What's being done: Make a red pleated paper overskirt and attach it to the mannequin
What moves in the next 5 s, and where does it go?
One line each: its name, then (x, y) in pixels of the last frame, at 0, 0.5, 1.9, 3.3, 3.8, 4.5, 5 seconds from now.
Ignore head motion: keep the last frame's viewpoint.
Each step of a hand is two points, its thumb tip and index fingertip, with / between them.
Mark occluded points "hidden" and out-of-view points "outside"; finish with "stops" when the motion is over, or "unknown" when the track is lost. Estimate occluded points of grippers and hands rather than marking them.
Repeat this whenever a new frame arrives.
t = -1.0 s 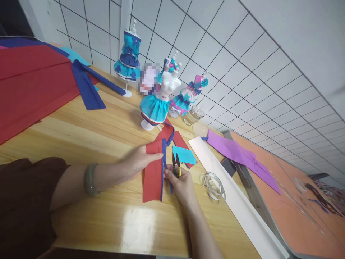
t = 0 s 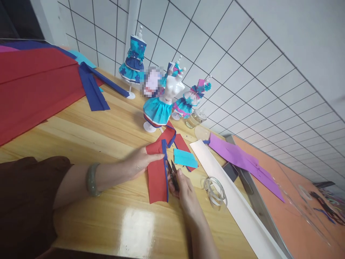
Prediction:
red paper strip with blue trim: (157, 165) (157, 164) (160, 170) stops
left hand: (167, 155)/(169, 151) (166, 153)/(168, 149) (169, 161)/(170, 152) (169, 162)/(170, 153) (169, 162)/(170, 153) (169, 156)/(171, 151) (169, 159)/(171, 154)
right hand: (179, 169)/(168, 182) (172, 171)/(170, 188) (173, 170)/(164, 176) (172, 170)/(165, 178) (172, 169)/(162, 173) (171, 170)/(167, 182) (171, 169)/(165, 180)

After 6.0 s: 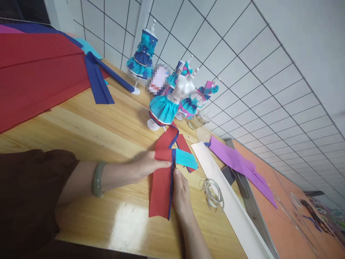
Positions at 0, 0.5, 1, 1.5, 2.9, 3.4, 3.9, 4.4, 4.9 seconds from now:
black and yellow thread snips: (174, 169) (174, 169) (174, 169) (174, 170) (171, 177) (172, 175) (173, 172) (174, 170) (174, 169)
left hand: (174, 163)/(174, 158) (173, 163)/(174, 158) (173, 164)/(174, 158) (174, 164)/(174, 158) (171, 151)/(175, 152) (172, 156)/(174, 151) (173, 163)/(174, 153) stops
right hand: (175, 168)/(164, 170) (176, 168)/(164, 169) (176, 168)/(164, 171) (176, 168)/(165, 173) (173, 172)/(169, 188) (174, 169)/(168, 185) unknown

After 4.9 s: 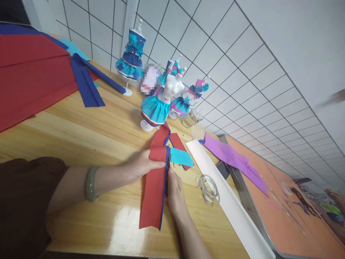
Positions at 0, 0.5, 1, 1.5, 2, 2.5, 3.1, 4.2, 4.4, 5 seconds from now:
left hand: (168, 163)/(169, 155) (168, 164)/(168, 154) (168, 163)/(169, 153) (168, 163)/(169, 153) (168, 164)/(169, 151) (166, 155)/(168, 146) (168, 162)/(169, 152) stops
right hand: (170, 168)/(159, 174) (171, 167)/(158, 169) (170, 167)/(159, 173) (171, 167)/(160, 173) (171, 167)/(162, 176) (168, 167)/(164, 182) (171, 167)/(163, 183) (171, 168)/(158, 169) stops

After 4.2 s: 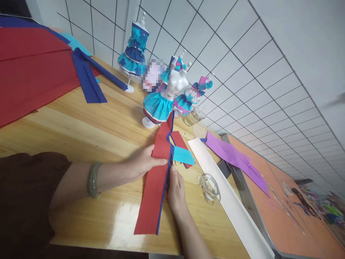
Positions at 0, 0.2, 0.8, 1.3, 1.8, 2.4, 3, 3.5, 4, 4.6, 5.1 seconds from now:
red paper strip with blue trim: (156, 175) (156, 175) (157, 174) (154, 176) (152, 178) (154, 181) (155, 182) (156, 182) (153, 183) (154, 188) (154, 188)
left hand: (169, 161)/(170, 150) (169, 161)/(171, 150) (170, 162)/(171, 150) (170, 153)/(172, 146) (169, 156)/(171, 146) (171, 160)/(172, 151) (170, 159)/(172, 151) (170, 160)/(172, 151) (169, 152)/(171, 145) (170, 158)/(172, 149) (170, 157)/(172, 149)
right hand: (173, 166)/(160, 167) (173, 166)/(160, 166) (173, 165)/(161, 164) (171, 166)/(165, 178) (170, 166)/(165, 180) (172, 165)/(158, 167) (172, 165)/(160, 163) (172, 166)/(160, 164) (170, 168)/(163, 180) (171, 166)/(158, 164) (171, 166)/(158, 165)

